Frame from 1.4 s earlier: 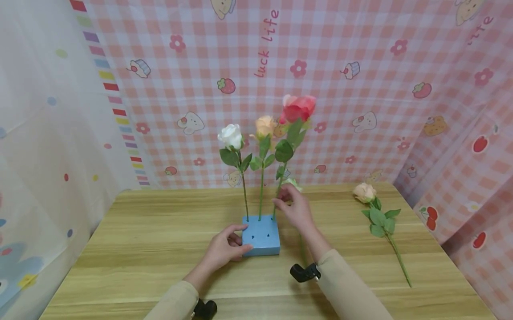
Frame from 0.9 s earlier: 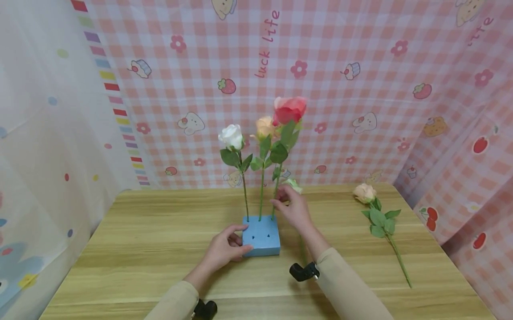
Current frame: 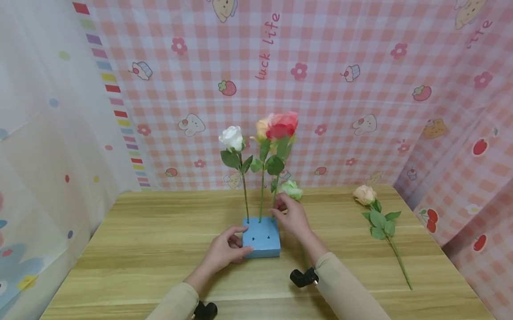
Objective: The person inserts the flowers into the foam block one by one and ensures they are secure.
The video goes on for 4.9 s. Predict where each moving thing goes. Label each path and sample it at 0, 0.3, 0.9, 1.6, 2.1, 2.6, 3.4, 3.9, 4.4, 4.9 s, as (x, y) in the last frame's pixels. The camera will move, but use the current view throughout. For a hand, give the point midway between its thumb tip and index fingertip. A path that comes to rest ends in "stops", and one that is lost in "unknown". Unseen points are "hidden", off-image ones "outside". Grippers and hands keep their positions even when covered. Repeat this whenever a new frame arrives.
right hand: (270, 205) (271, 206) (281, 214) (296, 226) (299, 230) (299, 233) (297, 236) stops

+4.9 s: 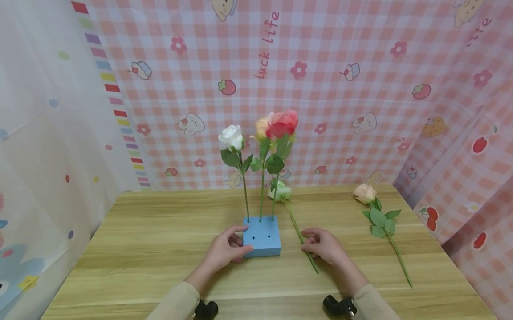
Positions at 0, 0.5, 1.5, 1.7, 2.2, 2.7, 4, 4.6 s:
light green rose: (294, 222) (297, 220) (312, 201) (314, 198) (319, 193) (304, 192) (262, 187) (253, 187)
right hand: (299, 237) (302, 232) (312, 225) (313, 223) (310, 221) (298, 221) (264, 218) (254, 217)

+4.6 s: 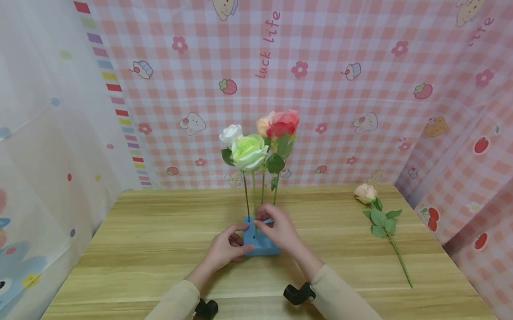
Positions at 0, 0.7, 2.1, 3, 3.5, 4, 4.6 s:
right hand: (254, 217) (252, 220) (253, 226) (276, 229) (301, 231) (330, 230) (367, 227)

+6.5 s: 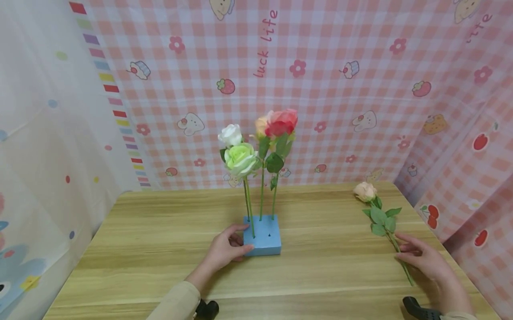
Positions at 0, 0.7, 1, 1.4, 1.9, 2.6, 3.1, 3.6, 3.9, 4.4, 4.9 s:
large peach rose with leaves: (386, 228) (382, 230) (378, 230) (374, 230) (365, 222) (349, 203) (331, 195) (316, 190) (308, 189) (299, 185) (289, 182)

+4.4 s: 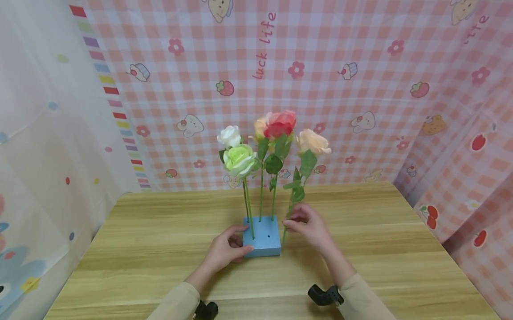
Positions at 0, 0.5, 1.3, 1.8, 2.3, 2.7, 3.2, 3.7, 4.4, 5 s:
large peach rose with leaves: (298, 186) (288, 182) (282, 182) (278, 185) (277, 188) (277, 188) (283, 199) stops
right hand: (284, 216) (274, 215) (269, 214) (267, 217) (266, 219) (266, 221) (266, 225) (267, 226) (275, 227) (289, 234)

